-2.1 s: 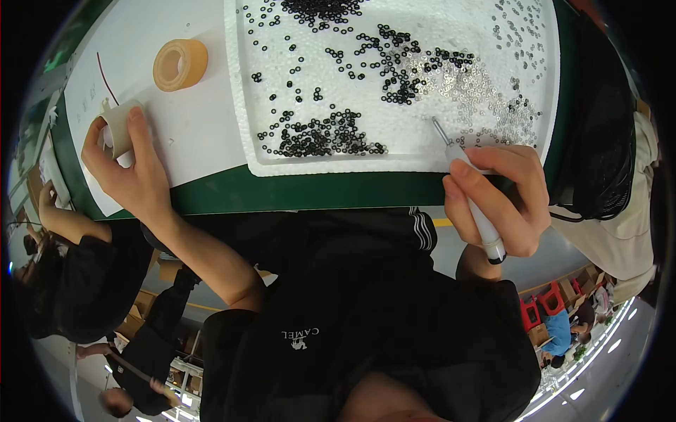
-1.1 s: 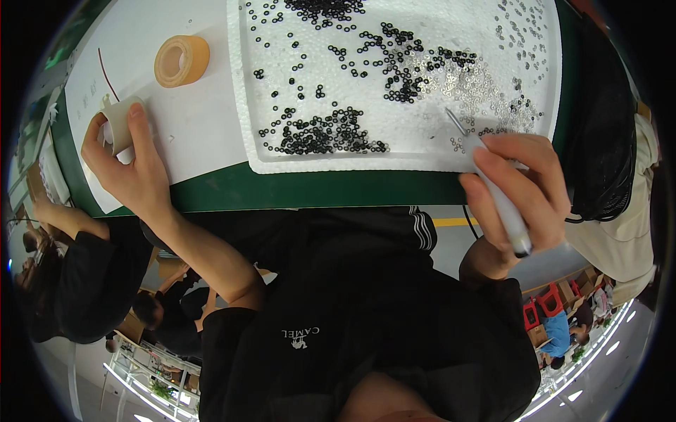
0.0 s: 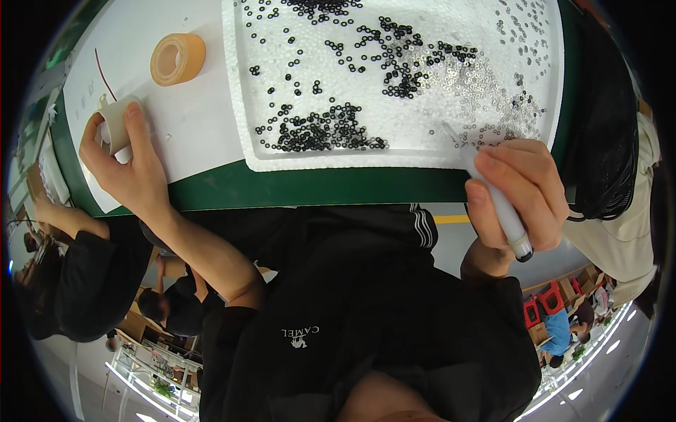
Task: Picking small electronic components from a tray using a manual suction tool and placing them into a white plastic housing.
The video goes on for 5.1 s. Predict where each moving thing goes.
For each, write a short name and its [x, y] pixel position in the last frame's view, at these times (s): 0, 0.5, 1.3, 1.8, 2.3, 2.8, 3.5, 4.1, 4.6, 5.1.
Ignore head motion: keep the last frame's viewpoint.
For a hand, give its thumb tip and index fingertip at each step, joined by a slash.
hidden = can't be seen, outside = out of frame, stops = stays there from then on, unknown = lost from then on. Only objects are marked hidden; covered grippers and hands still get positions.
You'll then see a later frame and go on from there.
white pen-shaped pickup tool: [497, 198] [495, 199] [501, 200] [500, 197] [501, 197] [519, 170] [536, 185] [535, 169] [482, 153] [452, 136]
white plastic housing with wire: [120, 123] [119, 123] [118, 123] [117, 121] [119, 119] [123, 116] [125, 114] [130, 113] [141, 112] [140, 113]
left hand: [134, 103]/[105, 113] [133, 101]/[103, 112] [133, 102]/[104, 114] [131, 101]/[103, 113] [132, 99]/[103, 109] [134, 98]/[105, 106] [136, 99]/[105, 107] [142, 96]/[110, 103] [150, 96]/[120, 100] [146, 100]/[115, 104]
right hand: [467, 184]/[485, 157] [468, 185]/[484, 157] [471, 178]/[489, 157] [470, 173]/[485, 155] [473, 160]/[486, 149] [492, 115]/[503, 147] [529, 130]/[522, 158] [527, 123]/[516, 145] [473, 92]/[453, 108] [411, 80]/[415, 99]

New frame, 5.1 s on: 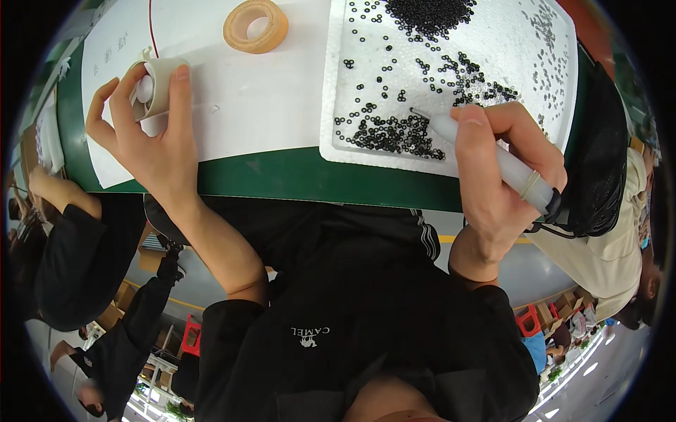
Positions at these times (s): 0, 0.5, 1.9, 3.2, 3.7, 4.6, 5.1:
white pen-shaped pickup tool: [491, 158] [483, 235] [432, 249] [591, 197] [587, 210] [524, 201] [526, 201]
white plastic housing with wire: [161, 87] [133, 140] [181, 290] hidden hidden hidden hidden
left hand: [183, 69]/[146, 65] [86, 169]/[108, 114] [177, 388]/[181, 293] unknown
right hand: [470, 111]/[464, 125] [469, 273]/[459, 252] [385, 290]/[375, 246] [591, 199]/[591, 185] [589, 203]/[602, 213] [512, 162]/[519, 180] [527, 164]/[517, 180]

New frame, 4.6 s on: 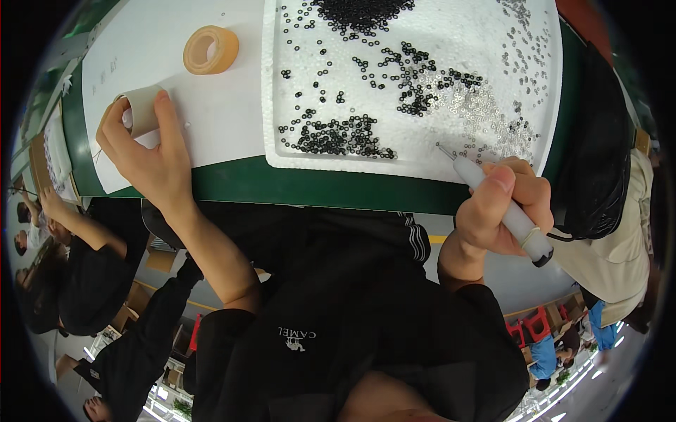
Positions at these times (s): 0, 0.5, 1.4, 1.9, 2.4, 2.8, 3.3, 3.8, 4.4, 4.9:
white pen-shaped pickup tool: [501, 205] [502, 205] [474, 214] [474, 200] [476, 200] [472, 195] [485, 178] [467, 168] [471, 170] [477, 176]
white plastic housing with wire: [143, 110] [144, 111] [144, 112] [145, 112] [144, 112] [143, 113] [142, 114] [141, 114] [140, 113] [110, 153]
right hand: [484, 159]/[496, 181] [499, 161]/[494, 181] [454, 205]/[465, 174] [456, 175]/[468, 156] [457, 171]/[466, 159] [447, 159]/[456, 157] [479, 132]/[472, 141] [459, 126]/[455, 134] [461, 127]/[456, 131] [457, 140]/[467, 141]

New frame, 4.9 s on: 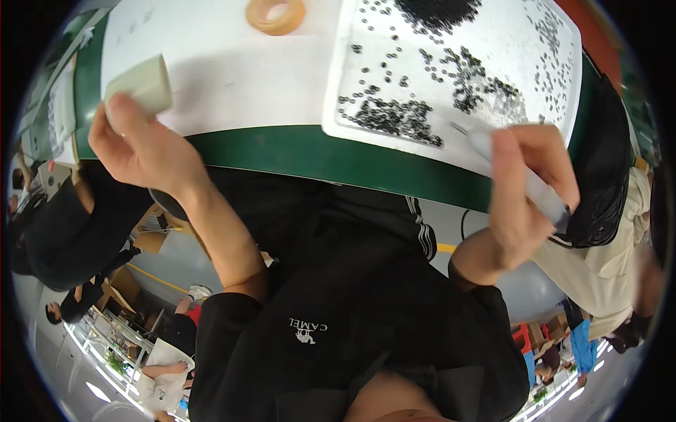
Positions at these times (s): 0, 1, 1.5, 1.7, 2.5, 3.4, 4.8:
white pen-shaped pickup tool: [515, 174] [322, 235] [335, 260] [372, 269] [639, 171] [584, 185] [568, 151]
white plastic housing with wire: [142, 90] [228, 179] [239, 224] [260, 238] hidden hidden hidden
left hand: [121, 97]/[123, 80] [144, 189]/[202, 132] [155, 252]/[191, 204] [174, 278]/[199, 223] [389, 267]/[379, 118] unknown
right hand: [505, 141]/[508, 144] [322, 232]/[325, 204] [318, 256]/[310, 225] [332, 269]/[318, 237] [639, 154]/[628, 125] [581, 191]/[595, 190] [564, 121]/[563, 134]

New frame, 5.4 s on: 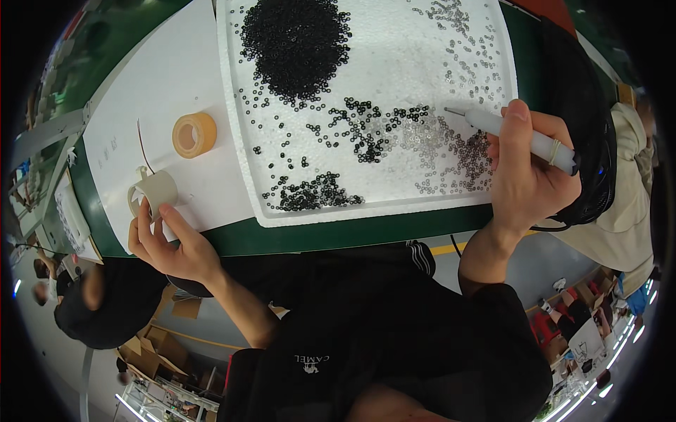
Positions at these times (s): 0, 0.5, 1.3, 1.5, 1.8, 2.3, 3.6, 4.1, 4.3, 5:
white pen-shaped pickup tool: [518, 135] [524, 144] [453, 191] [454, 187] [454, 187] [443, 202] [316, 327] [325, 347] [345, 275] hidden
white plastic housing with wire: [154, 193] [158, 197] [152, 211] [152, 211] [152, 211] [150, 210] [233, 275] [235, 330] [200, 316] hidden
right hand: [502, 100]/[507, 116] [517, 104]/[513, 118] [429, 157]/[449, 164] [427, 153]/[448, 162] [425, 155]/[448, 166] [406, 172]/[422, 178] [302, 327]/[289, 313] [315, 358]/[291, 350] [334, 305]/[315, 295] unknown

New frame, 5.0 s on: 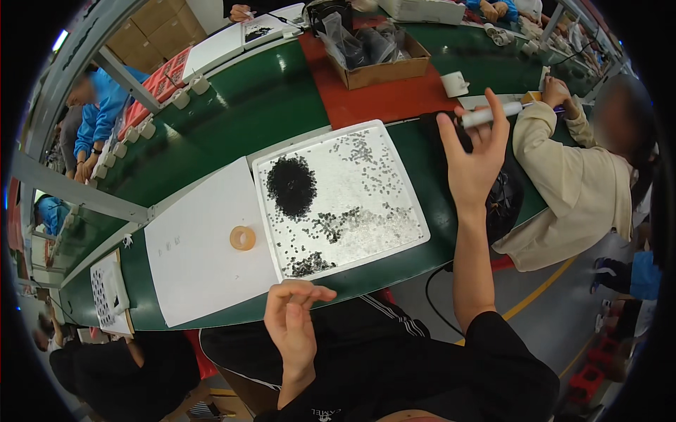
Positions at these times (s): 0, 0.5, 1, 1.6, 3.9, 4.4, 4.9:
white pen-shaped pickup tool: [494, 113] [461, 180] [440, 198] [460, 190] [378, 248] stops
white plastic housing with wire: [199, 84] [199, 84] [209, 85] [220, 175] [226, 275] stops
left hand: [293, 299]/[305, 285] [226, 186]/[226, 190] [211, 87]/[204, 79] [212, 175]/[207, 169] [225, 290]/[215, 291] stops
right hand: [439, 121]/[477, 96] [432, 173]/[447, 175] [417, 198]/[426, 195] [477, 182]/[454, 160] [356, 238]/[368, 239] [355, 238]/[366, 239] [360, 240]/[371, 242]

